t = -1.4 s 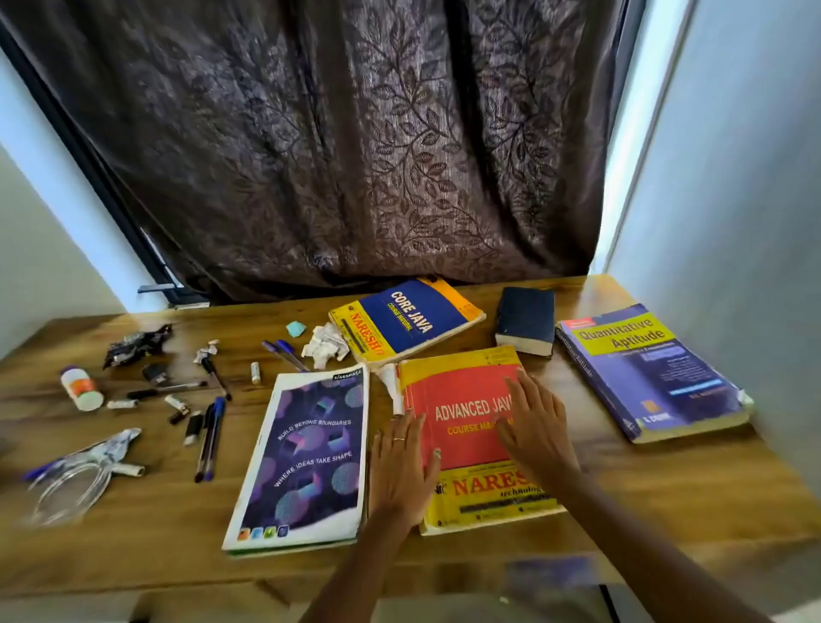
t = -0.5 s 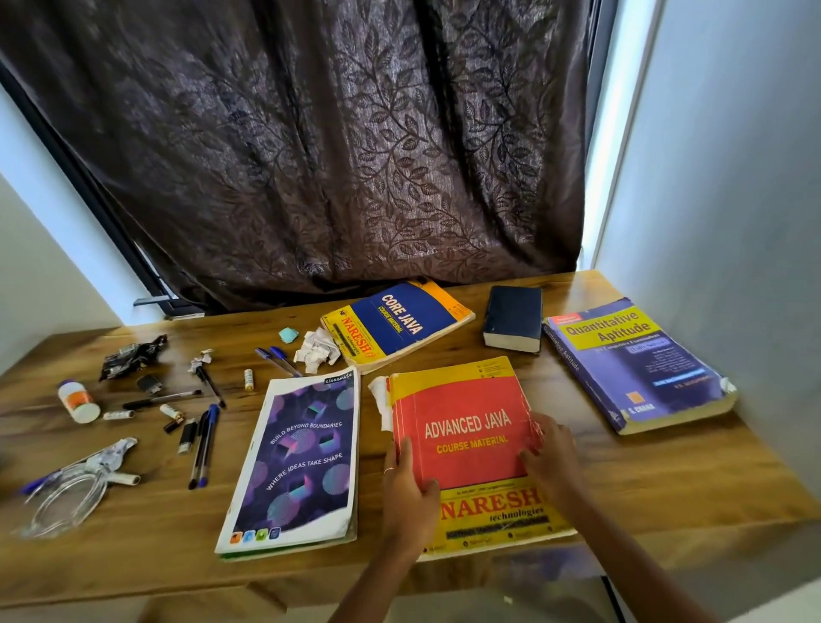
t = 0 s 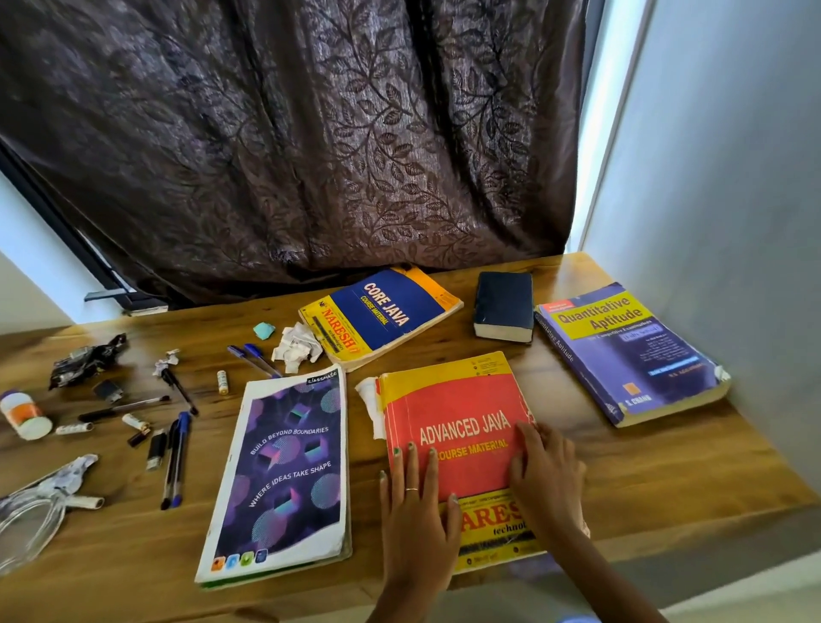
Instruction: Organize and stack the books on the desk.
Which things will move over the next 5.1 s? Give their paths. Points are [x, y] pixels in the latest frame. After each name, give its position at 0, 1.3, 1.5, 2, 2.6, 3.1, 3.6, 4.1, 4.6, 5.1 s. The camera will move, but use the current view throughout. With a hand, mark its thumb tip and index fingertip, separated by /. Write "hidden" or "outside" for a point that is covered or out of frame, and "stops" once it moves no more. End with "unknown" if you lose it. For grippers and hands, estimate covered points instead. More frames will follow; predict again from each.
blue and yellow Core Java book: [380, 315] [380, 315] [380, 315] [380, 315] [380, 315] [382, 304] [404, 311] [411, 327] [412, 325] [453, 385]
left hand: [453, 490]/[432, 457] [457, 476]/[434, 435] [456, 476]/[435, 436] [425, 427]/[406, 390] [353, 354]/[352, 334] [353, 359]/[352, 344] [417, 353]/[412, 342] [355, 343]/[337, 340] [353, 345]/[354, 355] [406, 445]/[392, 442]
right hand: [516, 445]/[520, 428] [591, 407]/[597, 372] [595, 405]/[597, 367] [452, 403]/[463, 385] [420, 407]/[423, 401] [420, 411]/[421, 408] [432, 341]/[423, 340] [432, 362]/[429, 360] [442, 354]/[442, 344] [526, 418]/[512, 406]

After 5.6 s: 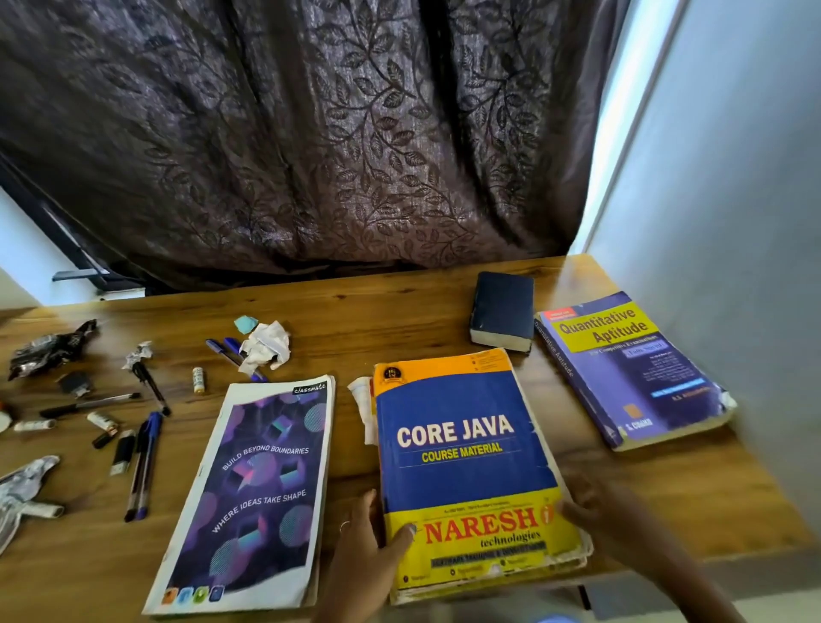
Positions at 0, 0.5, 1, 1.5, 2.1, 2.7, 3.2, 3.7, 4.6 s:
red and yellow Advanced Java book: [494, 586] [523, 599] [593, 575] [586, 532] hidden hidden hidden hidden hidden
blue and yellow Core Java book: [468, 465] [474, 467] [531, 456] [528, 432] stops
purple Quantitative Aptitude book: [631, 367] [631, 367] [631, 367] [631, 367] [631, 367] [631, 367] [637, 360] [639, 358] [573, 394]
left hand: [422, 523]/[386, 487] [422, 542]/[397, 483] [478, 534]/[442, 468] [477, 494]/[451, 438] [576, 476]/[544, 410] [650, 461]/[616, 431] [656, 463]/[634, 402] [662, 462]/[639, 396] [521, 414]/[522, 404]
right hand: [555, 502]/[547, 486] [546, 489]/[541, 473] [613, 493]/[604, 466] [597, 459]/[594, 438] [657, 438]/[665, 427] [656, 415]/[653, 414] [650, 403]/[655, 412] [649, 395]/[659, 392] [589, 458]/[607, 434]

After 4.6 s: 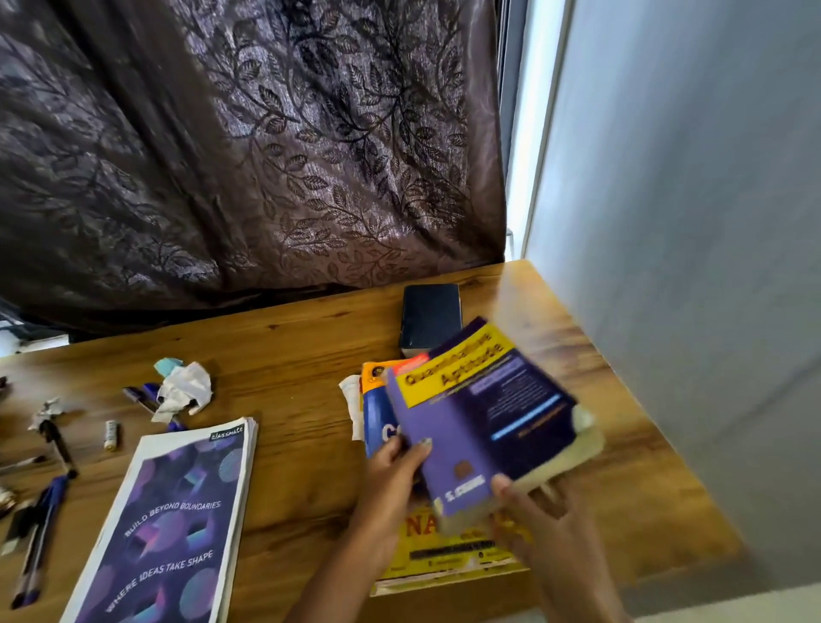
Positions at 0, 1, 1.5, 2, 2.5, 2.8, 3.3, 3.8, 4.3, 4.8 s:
blue and yellow Core Java book: [417, 520] [367, 434] [439, 428] [367, 466] stops
purple Quantitative Aptitude book: [488, 417] [476, 451] [558, 437] [550, 432] stops
purple and white Classmate notebook: [167, 527] [167, 527] [167, 527] [167, 527] [181, 552] [220, 529] [289, 500] [367, 463] [381, 486] [387, 481]
green Mountain Biking notebook: hidden hidden hidden hidden hidden hidden [208, 535] [251, 504] [240, 526] [243, 516]
left hand: [432, 445]/[435, 433] [431, 492]/[392, 436] [529, 484]/[462, 417] [250, 489]/[204, 463] [126, 555]/[100, 560] [162, 541]/[142, 527] [210, 523]/[181, 513] [211, 486]/[204, 478] [177, 509]/[171, 498] [188, 505]/[193, 519]
right hand: [485, 494]/[507, 465] [390, 487]/[391, 471] [473, 454]/[462, 415] [322, 488]/[320, 445] [221, 562]/[234, 530] [243, 557]/[256, 515] [322, 496]/[322, 458] [393, 460]/[394, 426] [414, 466]/[401, 430] [402, 334]/[450, 304]

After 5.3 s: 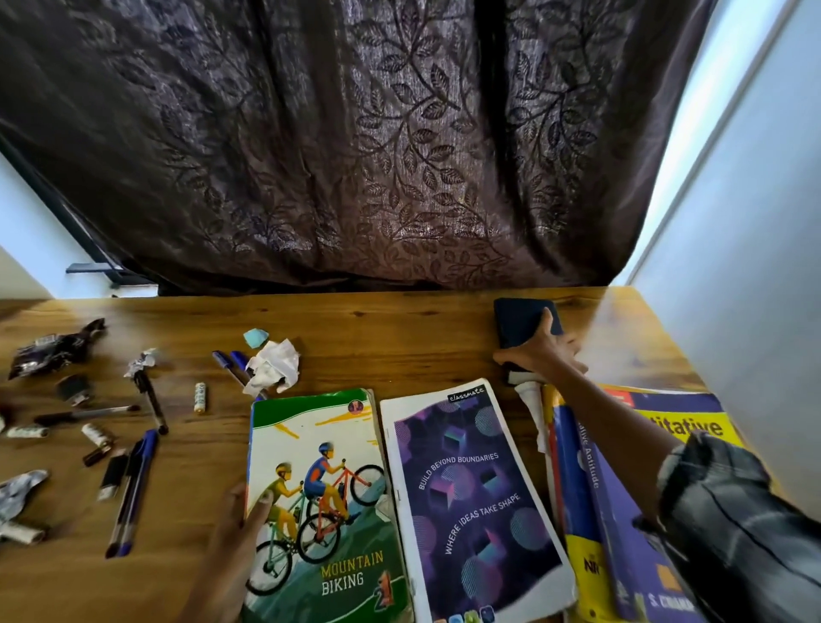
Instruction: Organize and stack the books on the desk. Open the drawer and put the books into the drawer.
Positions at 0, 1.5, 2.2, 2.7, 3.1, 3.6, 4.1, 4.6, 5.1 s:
green Mountain Biking notebook: [323, 507] [467, 510] [475, 504] stops
small thick dark blue book: [527, 334] [508, 410] [455, 469] [467, 467] stops
left hand: [269, 489]/[260, 476] [434, 486]/[377, 447] [456, 486]/[397, 441] [451, 497]/[402, 461] outside/[426, 572] outside outside outside outside
right hand: [493, 358]/[550, 308] [478, 464]/[543, 360] [470, 464]/[502, 439] [523, 505]/[520, 478] outside outside outside outside outside

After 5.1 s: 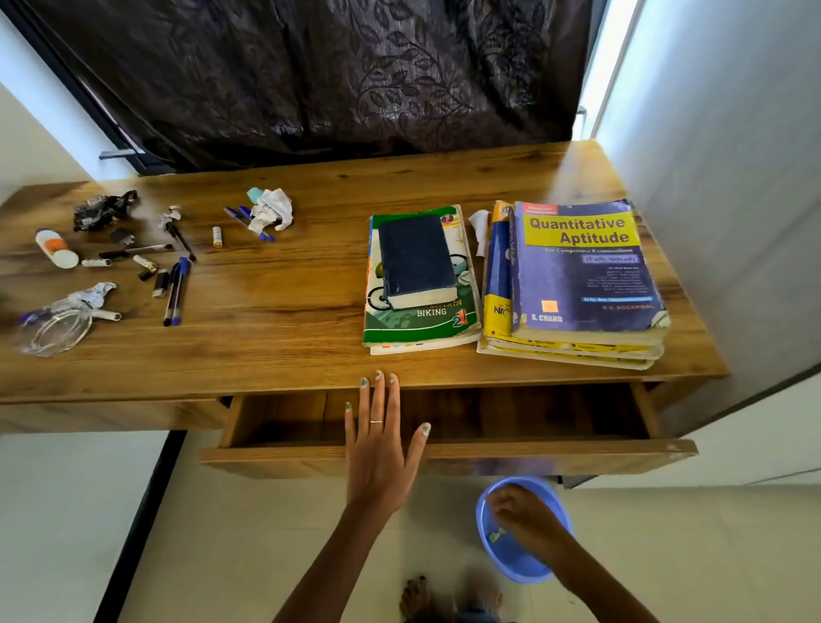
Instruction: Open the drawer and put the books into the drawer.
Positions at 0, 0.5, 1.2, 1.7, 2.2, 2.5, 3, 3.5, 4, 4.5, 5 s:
blue and yellow Core Java book: [499, 280] [499, 280] [499, 280] [499, 280] [499, 280] [500, 270] [499, 277] [505, 330] [503, 336] [501, 338] [498, 364]
purple Quantitative Aptitude book: [585, 268] [585, 268] [585, 268] [585, 268] [585, 268] [580, 269] [582, 276] [595, 330] [591, 336] [593, 338] [592, 363]
wooden desk drawer: [446, 437] [442, 453] [429, 506] [432, 513] [430, 519] stops
left hand: [422, 420]/[390, 378] [413, 443]/[394, 388] [421, 600]/[426, 504] [462, 551]/[457, 504] [507, 359]/[498, 326] [514, 317]/[487, 294] [530, 325]/[486, 297] [547, 403]/[491, 356] [499, 392]/[506, 403] [502, 392]/[511, 405] [500, 420]/[517, 442]
right hand: [489, 509]/[472, 509] [483, 488]/[491, 482] [482, 611]/[485, 583] [483, 570]/[476, 556] [641, 314]/[639, 299] [614, 285]/[637, 297] [613, 313]/[623, 314] [641, 382]/[650, 372] [586, 428]/[624, 355] [565, 450]/[583, 372] [577, 479]/[589, 402]

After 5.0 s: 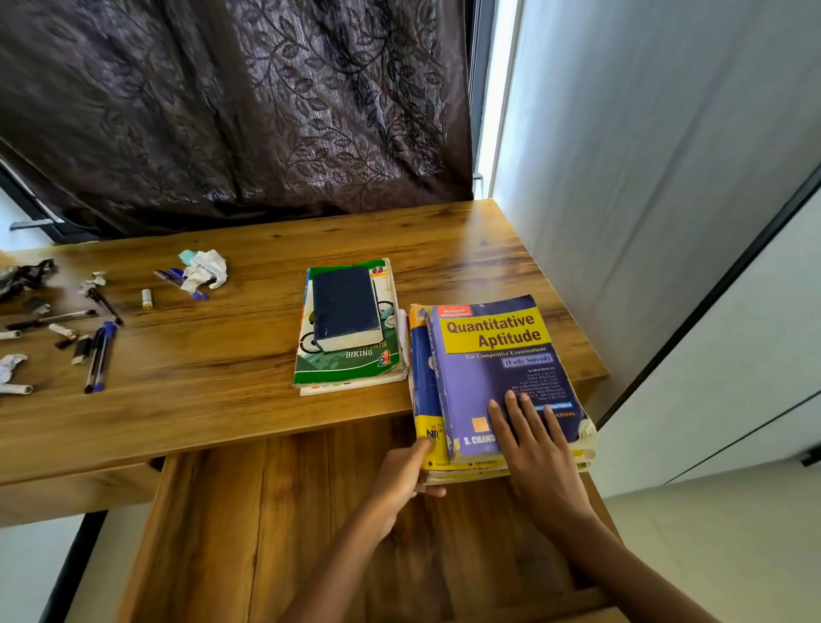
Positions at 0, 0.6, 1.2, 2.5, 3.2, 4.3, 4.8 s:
blue and yellow Core Java book: [426, 389] [429, 493] [428, 514] [439, 543] [439, 542] [423, 473] [424, 481]
purple Quantitative Aptitude book: [503, 378] [516, 479] [521, 506] [516, 516] [513, 516] [512, 511] [521, 522]
left hand: [430, 437]/[447, 455] [427, 469]/[409, 457] [425, 502]/[407, 479] [437, 504]/[434, 526] [433, 520]/[420, 519] [479, 525]/[443, 501] [478, 548]/[443, 495]
right hand: [504, 483]/[501, 410] [521, 560]/[511, 520] [533, 587]/[521, 543] outside/[474, 607] outside/[477, 603] [480, 558]/[490, 517] [480, 578]/[482, 538]

